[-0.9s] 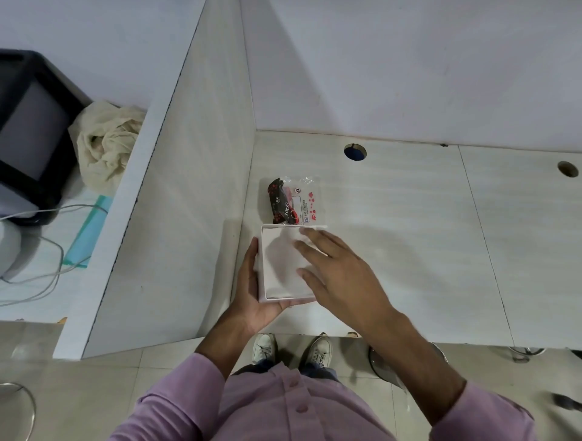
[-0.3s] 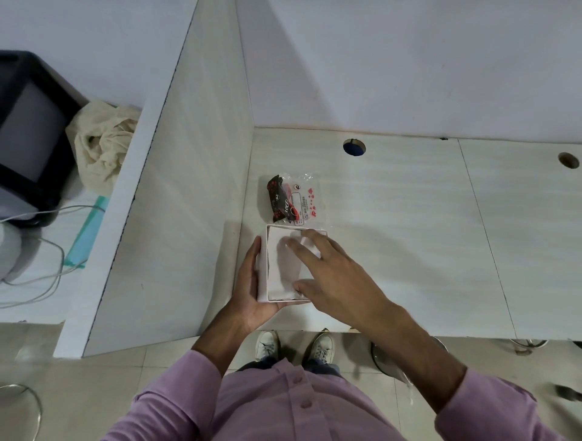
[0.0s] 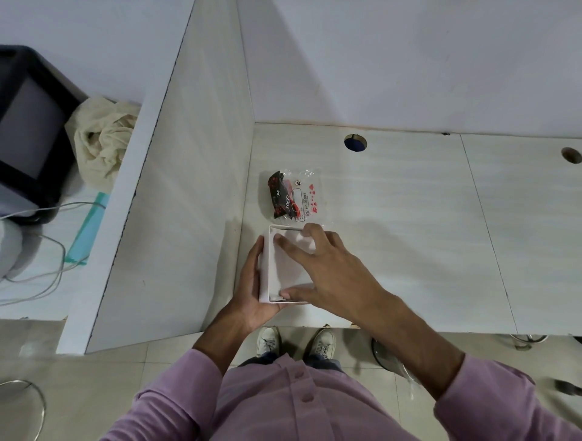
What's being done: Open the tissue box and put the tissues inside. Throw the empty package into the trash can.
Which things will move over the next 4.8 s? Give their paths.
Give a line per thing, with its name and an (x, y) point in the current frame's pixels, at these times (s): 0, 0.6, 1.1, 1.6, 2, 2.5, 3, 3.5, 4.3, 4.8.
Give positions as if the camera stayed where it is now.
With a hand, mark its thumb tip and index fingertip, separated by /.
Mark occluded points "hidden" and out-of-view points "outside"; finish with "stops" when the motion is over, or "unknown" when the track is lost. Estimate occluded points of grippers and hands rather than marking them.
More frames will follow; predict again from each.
white tissue box with stickers: (293, 264) (295, 267) (293, 264) (266, 250) (267, 257) (283, 260) (293, 259) (290, 268) (303, 255) (349, 251)
stack of white tissues: (295, 264) (298, 267) (297, 262) (270, 240) (270, 249) hidden hidden hidden hidden hidden
gray tissue box base lid: hidden hidden hidden (283, 287) (305, 268) (295, 245) (304, 255) (301, 260) hidden hidden
left hand: (268, 237)/(301, 244) (273, 237)/(305, 247) (268, 240)/(301, 246) (234, 234)/(262, 225) (232, 241)/(261, 233) (257, 235)/(297, 239) (272, 233)/(307, 237) (278, 240)/(308, 250) (270, 241)/(291, 241) (303, 243)/(290, 244)
right hand: (283, 290)/(279, 232) (285, 292)/(282, 234) (293, 283)/(287, 238) (295, 275)/(306, 271) (319, 259)/(319, 269) (308, 272)/(301, 259) (292, 298)/(287, 235) (288, 306)/(286, 227) (312, 256)/(315, 240) (367, 249)/(360, 259)

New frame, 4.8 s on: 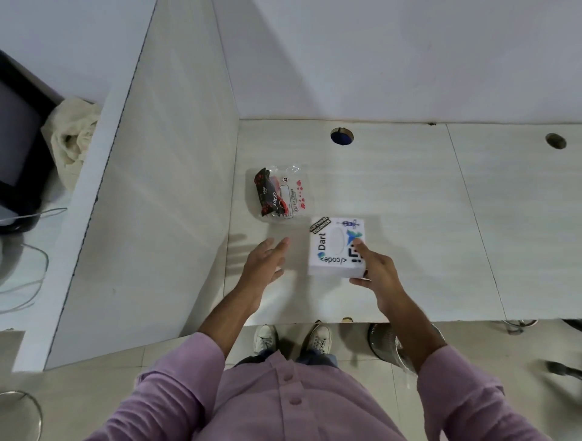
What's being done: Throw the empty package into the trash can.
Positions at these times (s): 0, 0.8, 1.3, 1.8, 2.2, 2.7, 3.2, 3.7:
white tissue box with stickers: (337, 246) (353, 240) (353, 240) (353, 240) (353, 240) (353, 240) hidden hidden
empty printed plastic tissue package: (281, 192) (284, 193) (299, 189) (329, 267) (357, 347) (416, 396) (436, 372) (423, 349)
left hand: (289, 241)/(278, 242) (298, 213)/(277, 208) (288, 208)/(272, 193) (335, 267)/(319, 225) (349, 338)/(363, 322) (405, 389)/(414, 384) (424, 365)/(420, 359) (414, 342)/(410, 332)
right hand: (355, 243)/(348, 254) (375, 227)/(383, 228) (337, 215)/(368, 186) (327, 263)/(321, 247) (351, 350)/(365, 332) (405, 387)/(403, 383) (423, 372)/(430, 366) (412, 358)/(427, 356)

